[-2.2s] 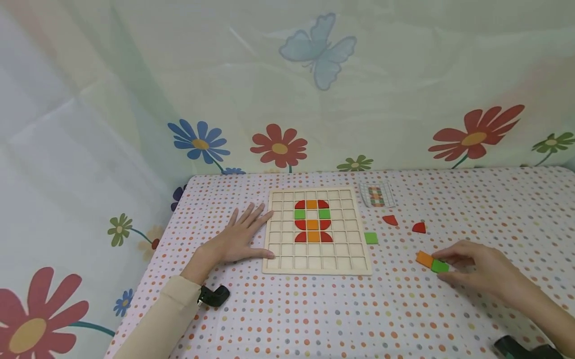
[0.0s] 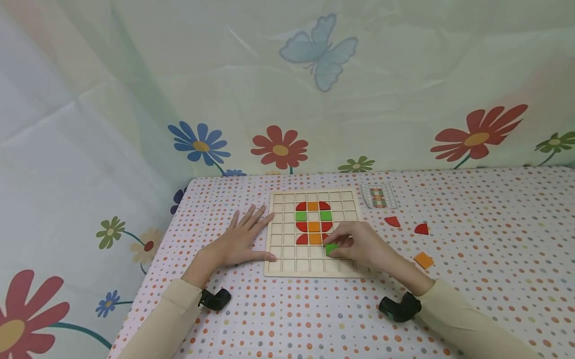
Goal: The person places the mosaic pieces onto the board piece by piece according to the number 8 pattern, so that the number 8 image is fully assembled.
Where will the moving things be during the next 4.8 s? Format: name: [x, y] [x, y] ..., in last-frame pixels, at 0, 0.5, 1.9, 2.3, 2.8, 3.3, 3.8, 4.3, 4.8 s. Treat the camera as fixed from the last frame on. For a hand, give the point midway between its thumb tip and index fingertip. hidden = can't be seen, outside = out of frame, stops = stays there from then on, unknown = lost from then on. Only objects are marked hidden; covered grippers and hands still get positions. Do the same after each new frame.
green square tile: [373, 240] [373, 240] [373, 240] [373, 240] [373, 239] [373, 240] [373, 238] [320, 245] [302, 249]
right hand: [338, 250] [337, 252] [357, 243] [384, 239] [383, 241] [383, 242] [382, 241] [330, 249] [311, 253]

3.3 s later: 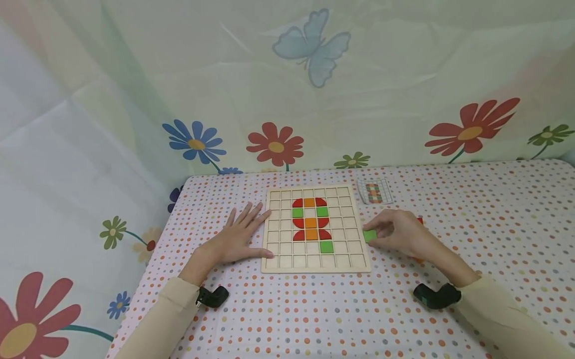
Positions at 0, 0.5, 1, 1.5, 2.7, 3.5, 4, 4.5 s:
green square tile: [369, 235] [369, 233] [317, 242] [299, 246] stops
orange square tile: [418, 260] [418, 260] [418, 260] [418, 260] [418, 260] [417, 253] [417, 252] [381, 250]
right hand: [379, 238] [378, 236] [326, 245] [308, 249] [313, 251] [429, 252] [432, 253] [389, 253]

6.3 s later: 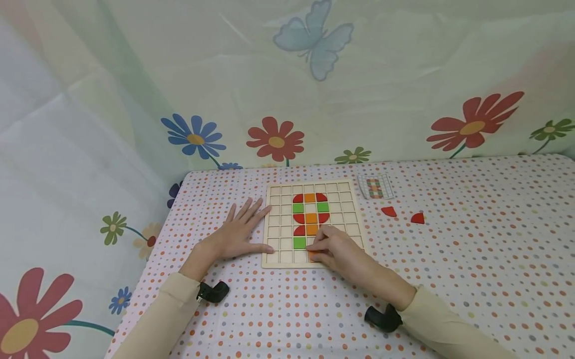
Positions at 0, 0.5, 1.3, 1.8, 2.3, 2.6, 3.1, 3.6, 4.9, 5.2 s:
red quarter-circle tile: [418, 218] [418, 218] [417, 218] [417, 218] [419, 219] [422, 221] [404, 225] [355, 246] [327, 255] [328, 255]
right hand: [321, 255] [322, 256] [388, 235] [428, 221] [431, 221] [434, 224] [411, 229] [365, 251] [336, 253] [338, 253]

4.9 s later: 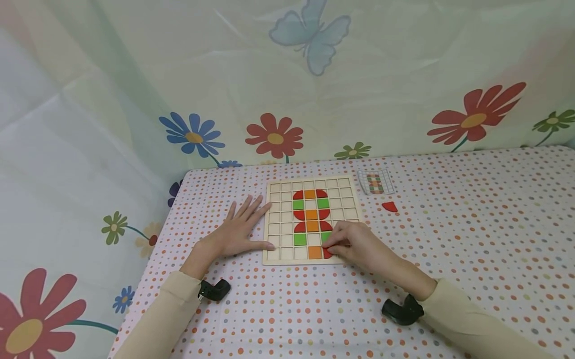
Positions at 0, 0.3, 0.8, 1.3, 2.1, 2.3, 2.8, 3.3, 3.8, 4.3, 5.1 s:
red quarter-circle tile: [390, 206] [390, 206] [390, 206] [388, 205] [382, 207] [362, 212] [303, 239] [297, 250] [301, 248] [301, 252] [302, 252]
right hand: [337, 250] [339, 250] [384, 213] [400, 206] [392, 210] [370, 216] [312, 244] [305, 254] [309, 251] stops

